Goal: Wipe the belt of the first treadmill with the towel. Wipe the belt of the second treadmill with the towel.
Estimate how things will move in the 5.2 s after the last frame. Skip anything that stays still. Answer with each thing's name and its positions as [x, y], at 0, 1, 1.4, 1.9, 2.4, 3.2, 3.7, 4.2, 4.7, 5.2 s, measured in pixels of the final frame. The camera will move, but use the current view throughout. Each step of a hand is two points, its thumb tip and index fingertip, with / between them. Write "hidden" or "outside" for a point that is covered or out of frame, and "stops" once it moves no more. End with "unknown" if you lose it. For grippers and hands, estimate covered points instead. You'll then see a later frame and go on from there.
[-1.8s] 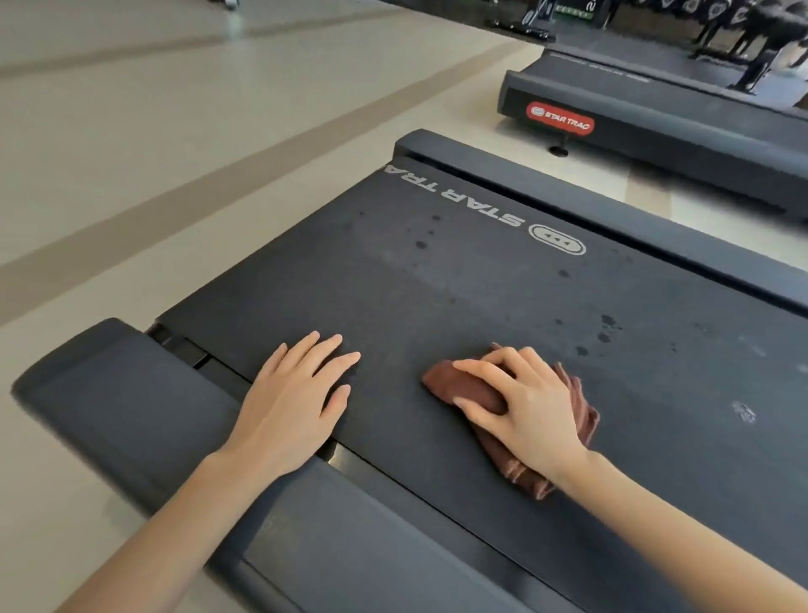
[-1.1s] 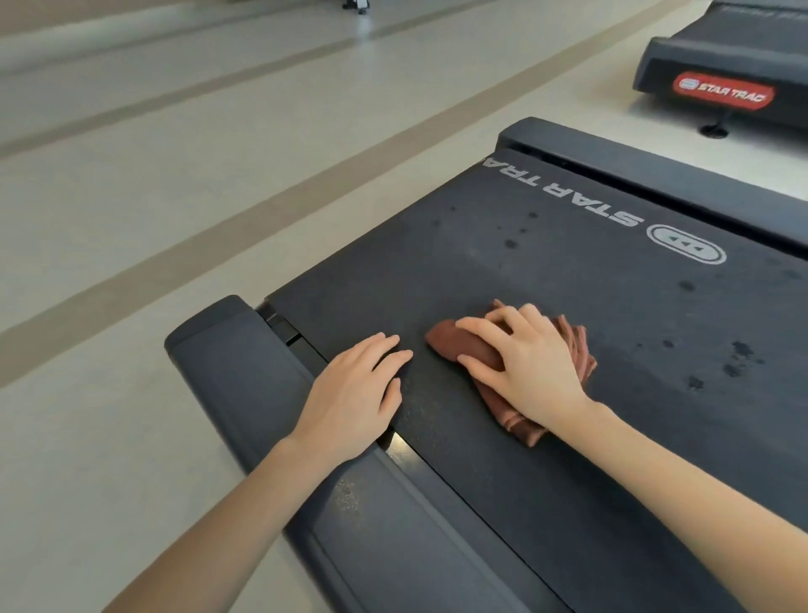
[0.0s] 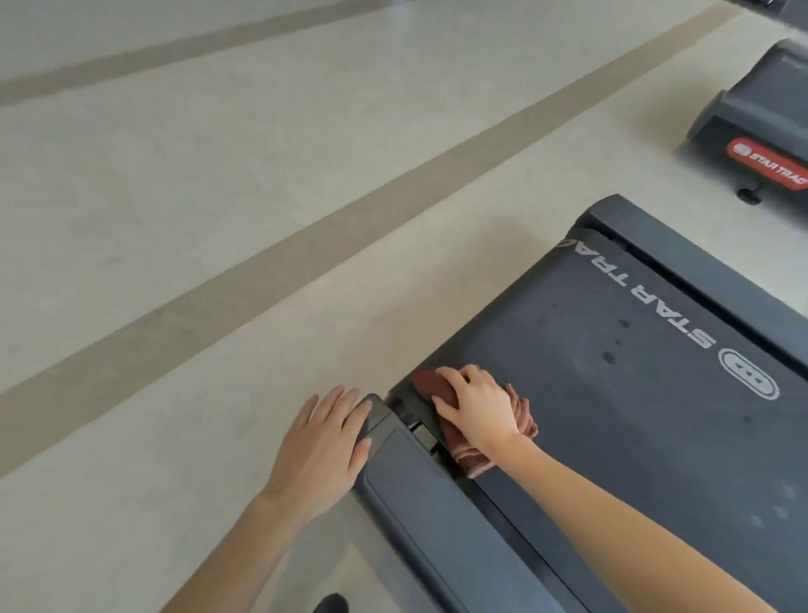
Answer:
brown towel: [475, 418] hidden hidden hidden hidden hidden outside outside outside outside

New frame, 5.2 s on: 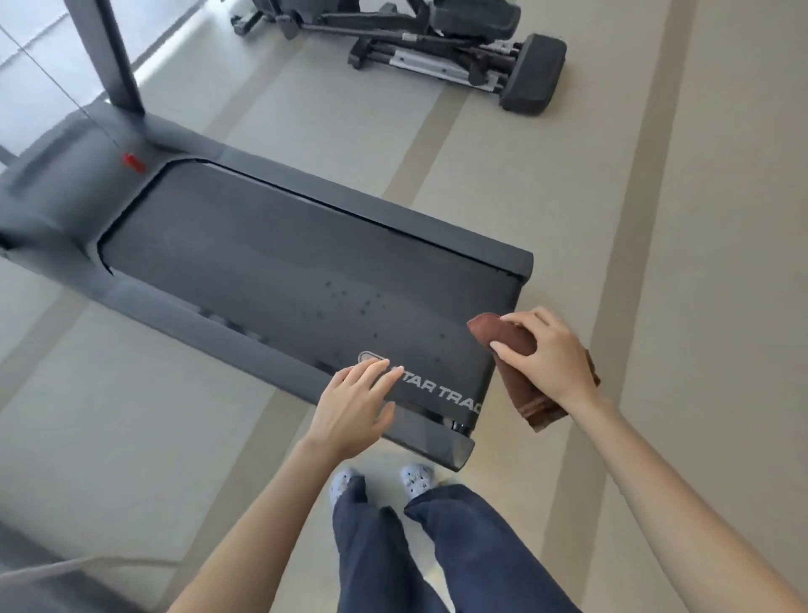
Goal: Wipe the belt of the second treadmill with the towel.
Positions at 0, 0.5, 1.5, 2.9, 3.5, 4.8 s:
brown towel: [532, 367] [482, 378] [476, 333] [436, 392] [430, 320] [380, 353]
left hand: [390, 402]/[398, 367] [401, 374]/[409, 354] [424, 362]/[428, 345] [405, 368]/[405, 350] [384, 375]/[387, 360] [326, 354]/[329, 338]
right hand: [496, 343]/[502, 323] [463, 356]/[471, 347] [459, 319]/[469, 312] [419, 386]/[425, 379] [409, 312]/[419, 304] [366, 342]/[376, 335]

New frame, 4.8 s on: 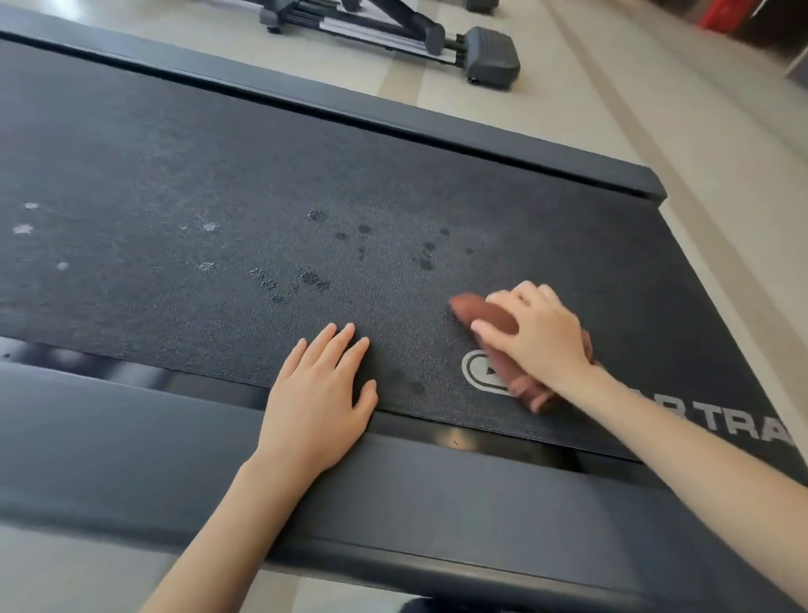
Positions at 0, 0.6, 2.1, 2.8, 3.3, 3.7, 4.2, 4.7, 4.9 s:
brown towel: [523, 345] [448, 315] [359, 273] [412, 238] [348, 279] [240, 285] [310, 254] [336, 338] [214, 312]
left hand: [373, 375]/[368, 327] [327, 364]/[320, 333] [272, 363]/[259, 326] [273, 356]/[262, 321] [180, 347]/[177, 316] [111, 331]/[129, 294] [73, 338]/[104, 293] [78, 345]/[100, 300] [28, 332]/[48, 287]
right hand: [477, 321]/[488, 305] [400, 314]/[402, 293] [306, 281]/[306, 255] [360, 229]/[367, 212] [309, 298]/[291, 276] [160, 283]/[178, 262] [253, 223]/[281, 213] [278, 316]/[310, 301] [142, 298]/[170, 279]

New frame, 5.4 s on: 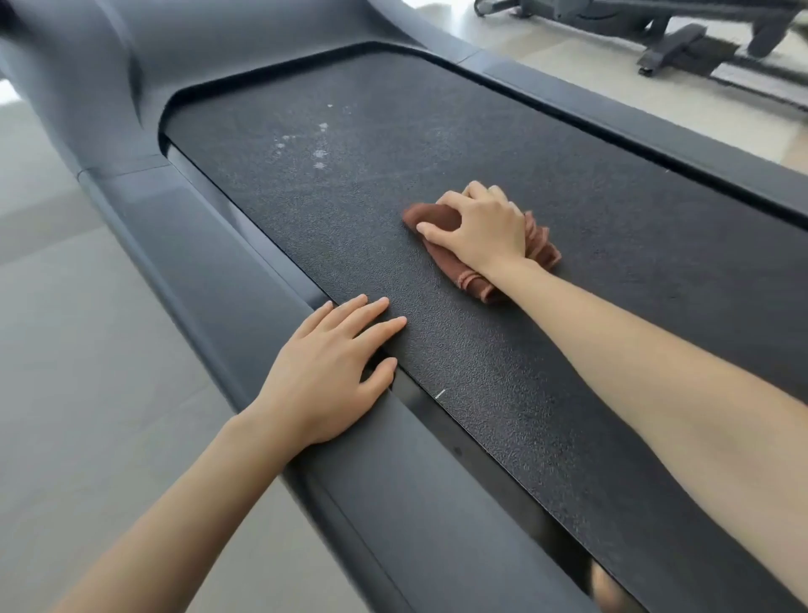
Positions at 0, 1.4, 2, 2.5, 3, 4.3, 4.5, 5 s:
brown towel: [482, 249] [515, 408] [440, 359] [513, 320] [454, 226] [339, 181] [336, 210] [295, 165]
left hand: [396, 353]/[409, 307] [318, 250]/[334, 221] [319, 257]/[334, 219] [334, 258]/[381, 241] [346, 239]/[379, 224] [218, 185]/[248, 172] [220, 176]/[240, 156] [211, 158]/[227, 138]
right hand: [420, 223]/[438, 208] [464, 393]/[485, 376] [394, 338]/[421, 321] [480, 278]/[507, 264] [417, 184]/[442, 186] [289, 158]/[315, 152] [296, 215]/[307, 202] [246, 146]/[265, 136]

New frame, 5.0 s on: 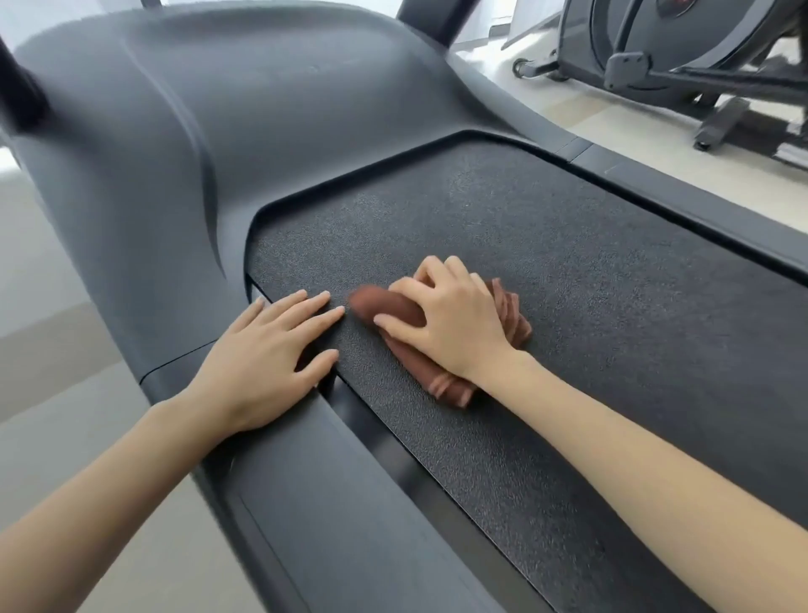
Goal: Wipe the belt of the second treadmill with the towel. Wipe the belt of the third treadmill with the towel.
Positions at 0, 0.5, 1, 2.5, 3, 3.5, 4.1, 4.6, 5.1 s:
brown towel: [442, 336] [479, 288] [574, 417] [435, 365] [588, 526] outside hidden hidden hidden
left hand: [338, 342]/[347, 297] [329, 307]/[331, 263] [327, 315]/[336, 269] [290, 289]/[278, 249] [337, 384]/[331, 327] outside unknown
right hand: [377, 313]/[395, 289] [421, 257]/[443, 245] [524, 394]/[530, 365] [372, 370]/[375, 343] [512, 538]/[511, 529] outside unknown

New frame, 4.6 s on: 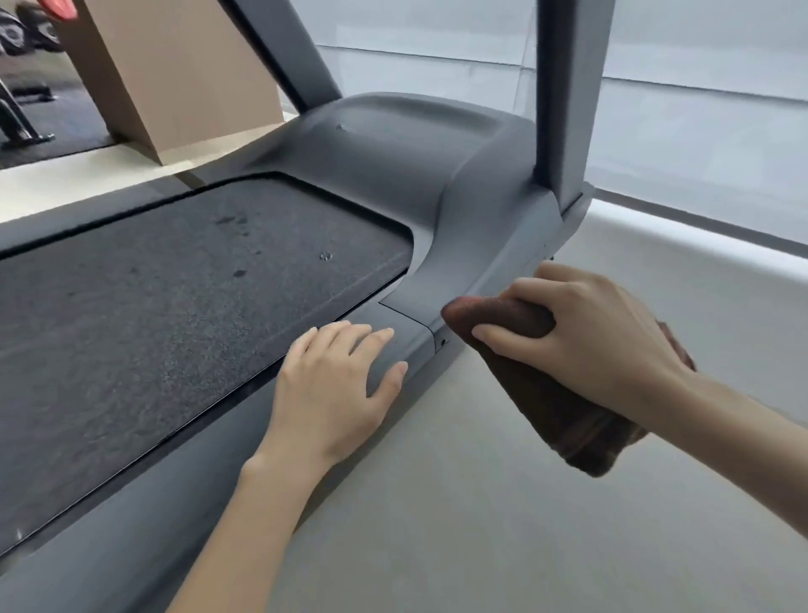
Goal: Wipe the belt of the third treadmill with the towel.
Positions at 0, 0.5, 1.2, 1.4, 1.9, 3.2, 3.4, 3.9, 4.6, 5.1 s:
brown towel: [572, 377] [390, 285] [357, 220] [355, 224] [340, 237] [342, 227] [310, 251] [302, 247] [298, 245] [276, 291]
left hand: [401, 361]/[388, 336] [297, 300]/[293, 276] [265, 266]/[261, 246] [282, 263]/[276, 241] [291, 299]/[288, 285] [290, 302]/[287, 283] [250, 341]/[253, 319] [176, 366]/[177, 339] stops
right hand: [479, 324]/[501, 324] [318, 257]/[352, 255] [310, 198]/[328, 200] [310, 206]/[321, 204] [295, 237]/[309, 228] [305, 214]/[321, 208] [267, 246]/[280, 237] [258, 241]/[272, 232] [251, 238]/[259, 215] [240, 297]/[227, 281]

